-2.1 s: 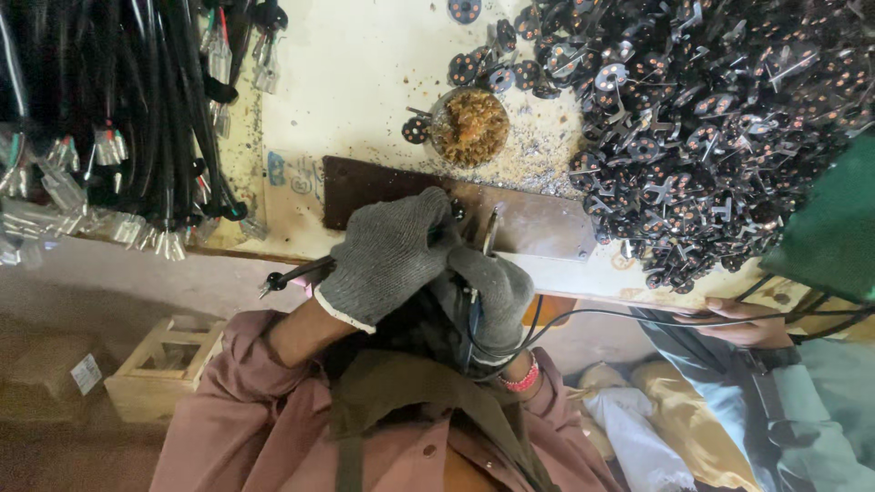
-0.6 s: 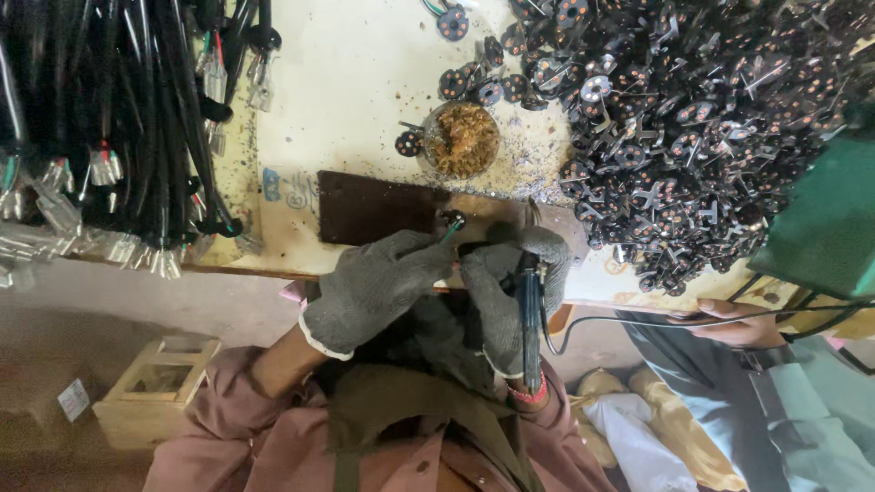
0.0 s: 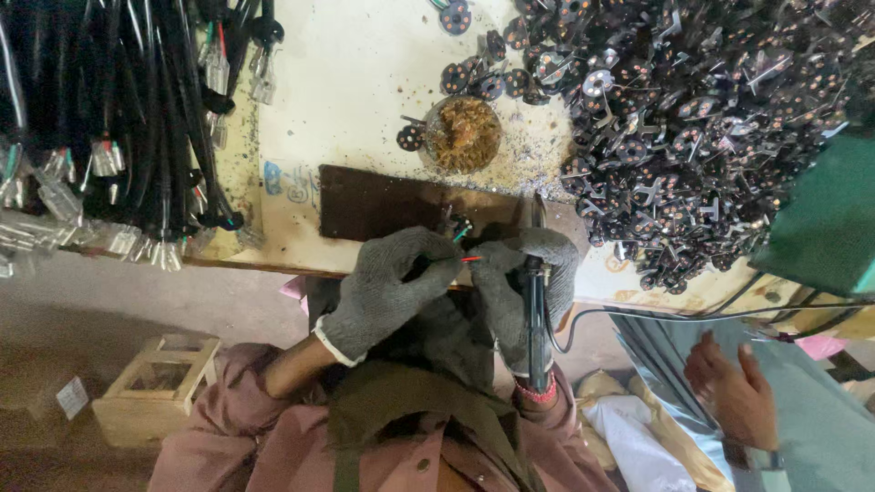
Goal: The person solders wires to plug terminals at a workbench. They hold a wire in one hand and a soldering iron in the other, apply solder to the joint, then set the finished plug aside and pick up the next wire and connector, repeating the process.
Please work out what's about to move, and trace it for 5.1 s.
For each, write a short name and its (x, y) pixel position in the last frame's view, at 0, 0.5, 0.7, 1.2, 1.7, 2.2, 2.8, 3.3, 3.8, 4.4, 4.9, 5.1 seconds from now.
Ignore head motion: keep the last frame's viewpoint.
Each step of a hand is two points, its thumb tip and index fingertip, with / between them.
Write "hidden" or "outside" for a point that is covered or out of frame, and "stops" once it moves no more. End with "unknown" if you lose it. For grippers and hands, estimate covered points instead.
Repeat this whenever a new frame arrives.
soldering iron: (536, 294) (546, 298) (542, 291) (517, 297) (510, 287) (511, 279) (512, 322) (505, 318) (507, 311) (499, 314) stops
black cable with round terminal: (457, 241) (396, 161) (415, 98) (430, 222) (300, 253) (309, 266) stops
left hand: (451, 267)/(451, 257) (411, 206)/(405, 190) (431, 141)/(423, 128) (435, 249)/(429, 238) (442, 257)/(459, 236) (452, 242)/(449, 221) (451, 233)/(443, 223) (457, 242)/(451, 231) (455, 242)/(447, 228) (454, 250)/(447, 232) (454, 244)/(455, 231) (451, 243)/(444, 236)
right hand: (477, 265)/(524, 242) (508, 259)/(545, 251) (503, 250)/(533, 245) (472, 251)/(499, 235) (474, 249)/(488, 230) (461, 237)/(483, 214) (489, 283)/(489, 272) (478, 295)/(482, 282) (471, 286)/(481, 271) (471, 303)/(485, 279) (471, 286)/(483, 274) (470, 294)/(482, 275)

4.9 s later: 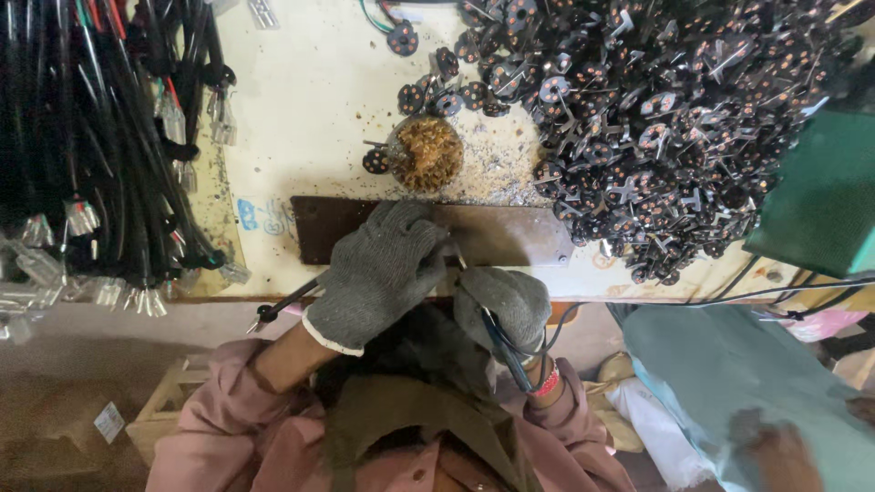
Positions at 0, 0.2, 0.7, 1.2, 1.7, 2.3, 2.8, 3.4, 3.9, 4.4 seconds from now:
soldering iron: (489, 321) (490, 319) (493, 321) (536, 321) (563, 280) (520, 300) (543, 331) (501, 290) (507, 303) (551, 332)
black cable with round terminal: (299, 292) (300, 293) (300, 293) (274, 294) (273, 295) (271, 297) (272, 297) (270, 298) (270, 296) (305, 289)
round black plug terminal: hidden hidden hidden hidden hidden (488, 232) (507, 240) (506, 225) (496, 220) (489, 211)
left hand: (437, 255)/(435, 242) (435, 253)/(426, 247) (441, 260)/(431, 246) (406, 243)/(401, 231) (412, 245)/(404, 230) (407, 239)/(401, 232) (410, 234)/(397, 231) (413, 247)/(403, 232) (408, 238)/(400, 230) (444, 255)/(439, 244)
right hand: (461, 293)/(469, 282) (461, 301)/(470, 281) (468, 284)/(474, 278) (493, 277)/(499, 277) (531, 220)/(538, 231) (500, 259)/(500, 257) (502, 267)/(540, 258) (503, 266)/(499, 251) (486, 262)/(487, 251) (519, 283)/(507, 267)

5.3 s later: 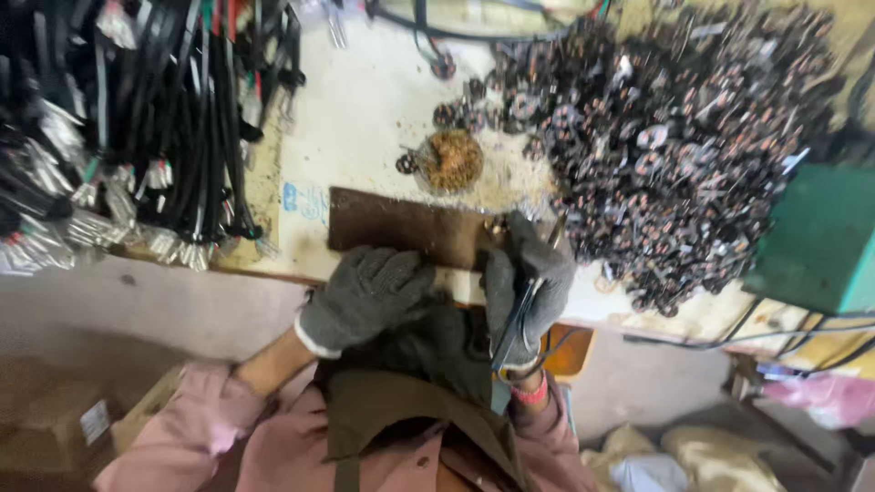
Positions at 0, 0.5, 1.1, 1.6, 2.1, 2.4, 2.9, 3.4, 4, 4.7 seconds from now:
soldering iron: (525, 298) (527, 293) (552, 229) (525, 290) (613, 323) (568, 334) (525, 339) (528, 309) (501, 309) (529, 308)
black cable with round terminal: (435, 295) (399, 300) hidden hidden hidden hidden hidden hidden hidden hidden
black cable with red and green wires: hidden hidden hidden hidden (455, 308) (441, 311) (439, 261) (443, 268) (444, 259) (461, 282)
left hand: (427, 305)/(437, 270) (398, 308)/(394, 287) (550, 360)/(539, 295) (219, 71)/(194, 85) (383, 327)/(395, 302) (409, 334)/(419, 311) (430, 273)/(431, 258) (435, 274)/(436, 251) (436, 269)/(437, 259) (455, 281)/(456, 282)
right hand: (501, 253)/(526, 248) (522, 255)/(540, 239) (507, 267)/(525, 247) (500, 252)/(514, 242) (555, 279)/(573, 257) (503, 290)/(513, 272) (521, 290)/(520, 277) (470, 275)/(516, 259) (451, 288)/(480, 259) (480, 285)/(516, 261)

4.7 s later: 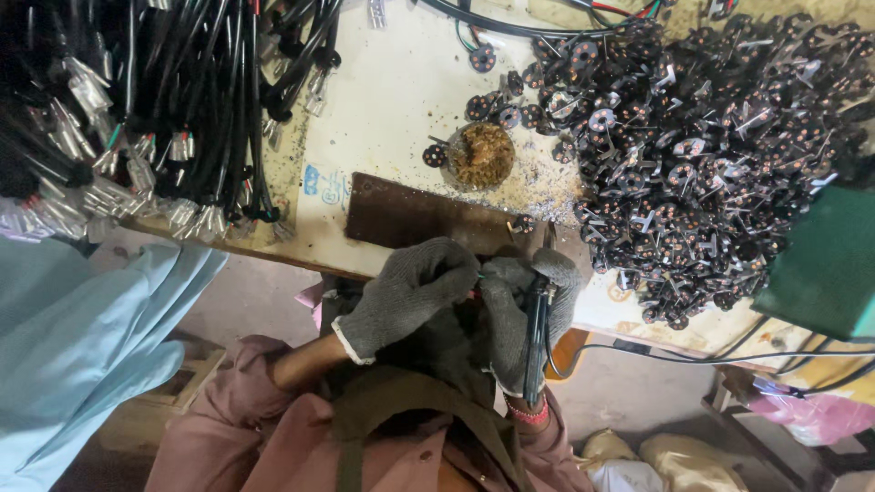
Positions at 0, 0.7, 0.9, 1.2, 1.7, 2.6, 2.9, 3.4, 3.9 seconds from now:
soldering iron: (540, 312) (540, 300) (547, 295) (517, 295) (531, 335) (514, 326) (520, 327) stops
black cable with red and green wires: (474, 280) (323, 226) (294, 265) (317, 263) (332, 259) stops
round black plug terminal: (521, 224) (511, 232) (509, 233) (474, 228) (480, 232) (478, 231) hidden hidden hidden
left hand: (470, 279)/(470, 280) (470, 163)/(463, 149) (436, 214)/(427, 199) (452, 248)/(444, 236) (469, 256)/(464, 247) (474, 253)/(464, 248) (474, 253)/(465, 249) (475, 258)/(464, 252) (475, 263)/(467, 252)
right hand: (492, 285)/(530, 263) (507, 253)/(543, 245) (512, 253)/(543, 245) (475, 272)/(519, 249) (512, 294)/(507, 291) (490, 305)/(502, 288) (495, 300)/(506, 281) (500, 307)/(513, 290) (504, 297)/(518, 283)

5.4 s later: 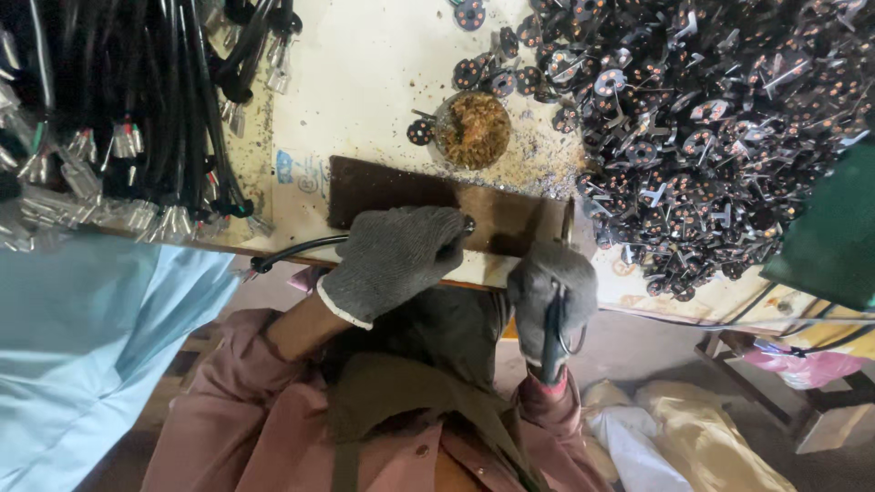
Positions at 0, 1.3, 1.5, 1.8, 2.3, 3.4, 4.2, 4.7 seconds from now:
soldering iron: (558, 298) (517, 307) (532, 293) (535, 292) (538, 285) (549, 286) (516, 288) (518, 280)
black cable with red and green wires: (308, 246) (320, 274) (321, 279) (466, 256) (462, 251) (433, 170) (320, 277) (311, 281)
round black plug terminal: (466, 225) (474, 217) (465, 207) (470, 209) (471, 209) (417, 123) (472, 222) (474, 221)
left hand: (454, 247)/(458, 231) (468, 236)/(454, 224) (467, 240)/(445, 228) (453, 264)/(458, 244) (453, 254)/(453, 238) (426, 190)/(420, 172) (460, 240)/(457, 225) (462, 243)/(460, 221)
right hand: (536, 281)/(529, 302) (462, 275)/(492, 262) (478, 267)/(522, 247) (481, 270)/(527, 250) (483, 255)/(519, 235) (510, 243)/(553, 238) (479, 252)/(497, 228) (473, 242)/(500, 225)

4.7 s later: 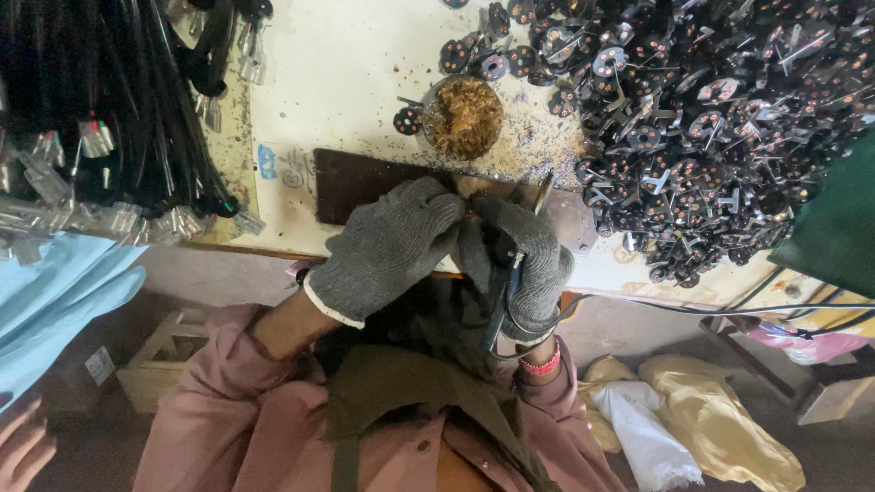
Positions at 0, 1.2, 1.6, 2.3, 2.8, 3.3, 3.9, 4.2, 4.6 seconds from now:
soldering iron: (515, 271) (514, 313) (519, 308) (516, 306) (511, 300) (510, 304) (587, 350) (589, 246) (556, 257)
black cable with red and green wires: (302, 276) (314, 272) (319, 270) (319, 269) (315, 273) (317, 271) (291, 277) (286, 276) (285, 273)
round black plug terminal: (469, 209) hidden hidden hidden hidden hidden (447, 205) stops
left hand: (458, 232)/(455, 210) (460, 236)/(460, 217) (460, 229)/(453, 218) (463, 230)/(452, 221) (459, 230)/(454, 221) (459, 229)/(451, 225) (440, 218)/(435, 208) (433, 223)/(431, 210) (434, 214)/(429, 208)
right hand: (469, 231)/(496, 214) (527, 291)/(520, 273) (526, 288)/(521, 267) (495, 291)/(506, 273) (480, 278)/(491, 264) (481, 283)/(492, 266) (536, 288)/(548, 255) (563, 180)/(589, 166) (525, 222)/(550, 196)

